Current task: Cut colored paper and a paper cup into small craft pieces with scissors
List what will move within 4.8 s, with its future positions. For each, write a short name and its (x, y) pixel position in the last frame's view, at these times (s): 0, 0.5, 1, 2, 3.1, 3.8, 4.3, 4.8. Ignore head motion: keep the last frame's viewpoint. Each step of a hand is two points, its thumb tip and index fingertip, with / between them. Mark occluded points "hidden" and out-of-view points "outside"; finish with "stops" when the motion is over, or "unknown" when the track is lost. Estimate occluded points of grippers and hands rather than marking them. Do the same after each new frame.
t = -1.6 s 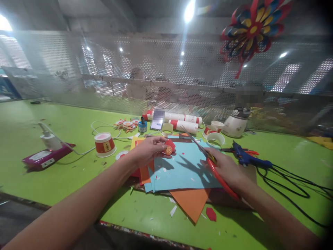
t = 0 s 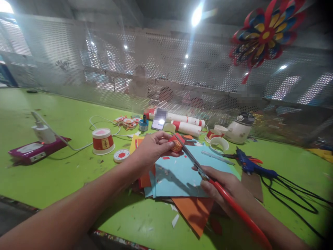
scissors with red and yellow handles: (207, 178) (208, 177) (208, 178) (209, 180) (214, 164) (209, 175) (207, 178) (208, 179)
small red paper cup piece: (176, 144) (176, 146) (176, 146) (176, 148) (170, 139) (174, 138) (176, 140) (179, 139)
left hand: (178, 143)/(174, 141) (179, 142)/(175, 142) (178, 144)/(175, 142) (178, 145)/(171, 140) (170, 141)/(166, 136) (175, 141)/(174, 134) (175, 143)/(172, 129) (178, 141)/(175, 143)
right hand: (199, 180)/(197, 184) (201, 179)/(201, 189) (199, 179)/(199, 187) (198, 180)/(199, 190) (205, 165)/(203, 167) (200, 178)/(197, 179) (199, 180)/(198, 184) (198, 179)/(200, 184)

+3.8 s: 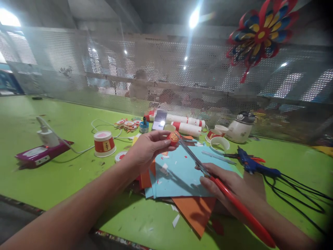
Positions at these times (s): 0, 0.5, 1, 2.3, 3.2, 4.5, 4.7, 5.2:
scissors with red and yellow handles: (209, 174) (206, 178) (207, 178) (206, 179) (204, 179) (205, 180) (205, 181) (207, 172)
left hand: (174, 141)/(173, 135) (173, 144)/(171, 130) (176, 142)/(174, 143) (176, 142)/(174, 144) stops
right hand: (199, 178)/(197, 178) (198, 179)/(198, 184) (197, 178)/(199, 184) (197, 179)/(191, 178) (196, 179)/(190, 181) (195, 179)/(190, 181) (194, 179)/(190, 184) (198, 172)/(197, 180)

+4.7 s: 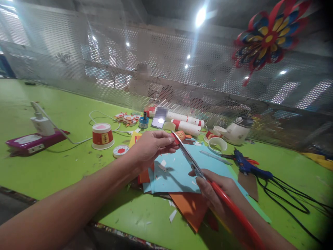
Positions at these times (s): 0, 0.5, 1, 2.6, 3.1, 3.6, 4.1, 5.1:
scissors with red and yellow handles: (204, 178) (207, 170) (210, 176) (219, 170) (211, 171) (217, 163) (222, 172) (226, 174)
small red paper cup piece: (175, 139) (174, 141) (174, 141) (177, 149) (174, 142) (184, 147) (206, 180) (204, 172)
left hand: (177, 140)/(175, 142) (178, 141)/(174, 142) (178, 143)/(176, 144) (180, 145)/(177, 145) (175, 137)/(172, 136) (185, 147)/(182, 147) (200, 189)/(208, 193) (203, 168)/(203, 177)
right hand: (195, 176)/(189, 181) (198, 170)/(196, 177) (202, 178)/(194, 176) (211, 171)/(213, 183) (203, 173)/(197, 174) (207, 166)/(206, 176) (211, 184)/(197, 171) (210, 176)/(209, 159)

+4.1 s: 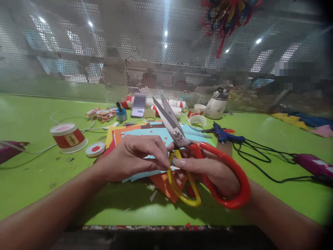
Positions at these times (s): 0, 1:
small red paper cup piece: (171, 158) (173, 151)
left hand: (165, 168)/(171, 170) (171, 147)/(172, 155)
right hand: (176, 161)/(165, 151) (179, 154)/(176, 137)

